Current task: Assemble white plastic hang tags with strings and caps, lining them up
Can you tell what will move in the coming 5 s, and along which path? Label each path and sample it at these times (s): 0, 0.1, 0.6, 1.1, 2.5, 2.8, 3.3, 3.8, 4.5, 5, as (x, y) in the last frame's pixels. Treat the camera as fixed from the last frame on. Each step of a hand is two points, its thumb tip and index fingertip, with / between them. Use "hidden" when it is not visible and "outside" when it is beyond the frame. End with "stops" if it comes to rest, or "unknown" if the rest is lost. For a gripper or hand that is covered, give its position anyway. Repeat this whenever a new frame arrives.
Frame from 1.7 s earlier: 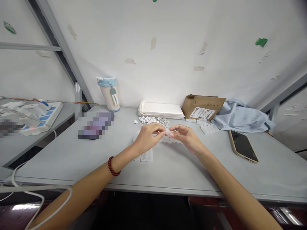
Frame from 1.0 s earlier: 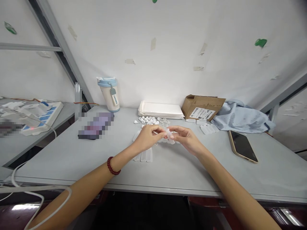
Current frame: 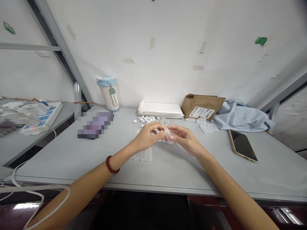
translucent white hang tag: (168, 135) (169, 136) (168, 136) (169, 136) (156, 153) (156, 153) (155, 154) stops
left hand: (167, 133)/(168, 135) (166, 132)/(169, 135) (165, 129)/(166, 130) (170, 145)/(174, 130) (159, 163)/(158, 151) (158, 162)/(158, 151) (156, 165)/(157, 153) (161, 148)/(158, 146) (161, 125)/(166, 128) (160, 123)/(168, 118)
right hand: (170, 137)/(165, 129) (170, 138)/(165, 127) (169, 138)/(167, 131) (169, 135)/(168, 131) (165, 160)/(157, 155) (164, 160)/(157, 154) (164, 161)/(155, 154) (165, 158)/(158, 153) (191, 124)/(193, 117) (191, 124)/(190, 119)

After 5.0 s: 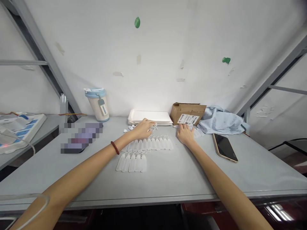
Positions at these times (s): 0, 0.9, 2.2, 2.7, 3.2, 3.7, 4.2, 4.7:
translucent white hang tag: hidden (170, 126) (166, 129) (159, 132) (156, 134) (154, 136) (153, 139) (153, 139)
thin white string loop: hidden (141, 117) (154, 116) (149, 125) (151, 130) (150, 132) (149, 134) (151, 136)
left hand: (149, 131)/(157, 125) (140, 132)/(145, 117) (150, 129)/(155, 116) (143, 137)/(150, 126) (145, 144)/(154, 133) (149, 138)/(153, 137) (150, 137)/(151, 139) (152, 139)/(152, 137)
right hand: (179, 130)/(179, 125) (171, 128)/(171, 126) (167, 130)/(167, 129) (160, 134)/(159, 132) (157, 137)/(156, 135) (156, 140)/(155, 136) (156, 142)/(153, 138) (155, 143)/(153, 139)

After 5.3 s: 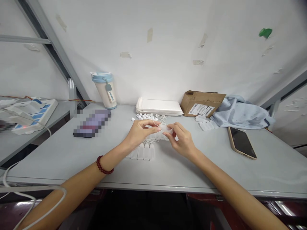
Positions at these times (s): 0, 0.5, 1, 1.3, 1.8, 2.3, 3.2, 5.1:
translucent white hang tag: (164, 128) (164, 131) (162, 130) (162, 134) (163, 135) (162, 149) (158, 153) (158, 154)
left hand: (162, 128)/(160, 125) (163, 128)/(162, 128) (161, 129)/(162, 128) (162, 130)/(160, 124) (164, 141)/(168, 129) (164, 157)/(166, 145) (160, 161)/(159, 151) unknown
right hand: (166, 132)/(166, 130) (163, 136)/(165, 133) (163, 136)/(162, 127) (162, 136)/(159, 128) (165, 130)/(162, 129) (164, 146)/(168, 154) (162, 151)/(162, 155) (204, 124)/(202, 122)

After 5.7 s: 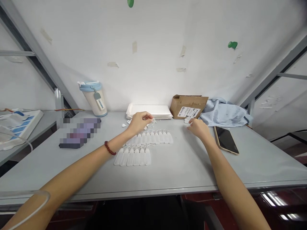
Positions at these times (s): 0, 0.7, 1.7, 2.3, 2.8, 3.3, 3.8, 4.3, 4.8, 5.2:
translucent white hang tag: (188, 121) (154, 136) (156, 135) (156, 138) (156, 138) (155, 139) (156, 142) (155, 151) (156, 160) (155, 158)
thin white string loop: (153, 119) (149, 132) (154, 131) (156, 130) (155, 128) hidden hidden hidden hidden hidden
left hand: (153, 120)/(152, 120) (148, 134)/(150, 134) (148, 138)/(157, 137) (157, 145)/(159, 131) (155, 143)/(158, 133) (156, 144)/(158, 133) (157, 149)/(158, 136) (156, 158)/(160, 145) (158, 171)/(158, 155) (157, 170)/(155, 156)
right hand: (189, 127)/(188, 124) (155, 138)/(155, 134) (155, 137)/(155, 134) (158, 134)/(155, 131) (157, 134)/(154, 130) (155, 136)/(152, 132) (156, 138)/(151, 138) (156, 146)/(155, 151) (157, 156)/(162, 164) (156, 157)/(162, 163)

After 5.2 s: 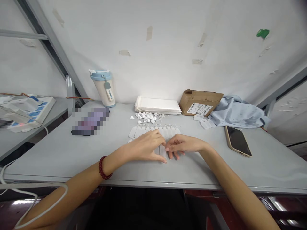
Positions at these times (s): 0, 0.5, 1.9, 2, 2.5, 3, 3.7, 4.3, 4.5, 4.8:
translucent white hang tag: hidden hidden hidden hidden hidden (197, 118) (186, 117) (164, 125) stops
thin white string loop: hidden hidden hidden hidden hidden (162, 115) (152, 116) (159, 122) stops
left hand: (166, 163)/(164, 150) (165, 160)/(162, 147) (169, 160)/(164, 147) (168, 149)/(164, 142) (156, 115)/(160, 116) (159, 114)/(164, 116) (153, 118)/(153, 115) (160, 124)/(159, 124) (161, 125)/(160, 125) (163, 126)/(160, 127)
right hand: (165, 151)/(171, 158) (165, 150)/(168, 155) (166, 149)/(172, 155) (169, 142)/(173, 149) (197, 120)/(195, 116) (200, 122)/(195, 117) (192, 121)/(186, 115) (169, 126)/(170, 125) stops

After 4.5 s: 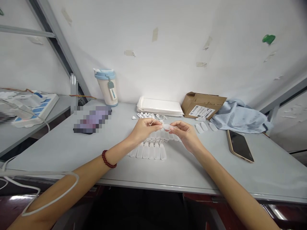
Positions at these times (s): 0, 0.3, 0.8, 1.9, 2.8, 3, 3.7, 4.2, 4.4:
translucent white hang tag: (167, 127) (167, 127) (168, 129) (169, 130) (171, 141) (172, 149) (170, 153) stops
left hand: (163, 127)/(162, 126) (165, 127)/(162, 129) (166, 126)/(163, 126) (166, 131)/(166, 129) (173, 150)/(173, 137) (174, 158)/(174, 145) (172, 161)/(169, 149) stops
right hand: (171, 128)/(172, 127) (172, 128)/(173, 127) (170, 131)/(172, 129) (169, 129)/(168, 127) (171, 135)/(170, 139) (172, 143)/(173, 149) (172, 152)/(172, 155) stops

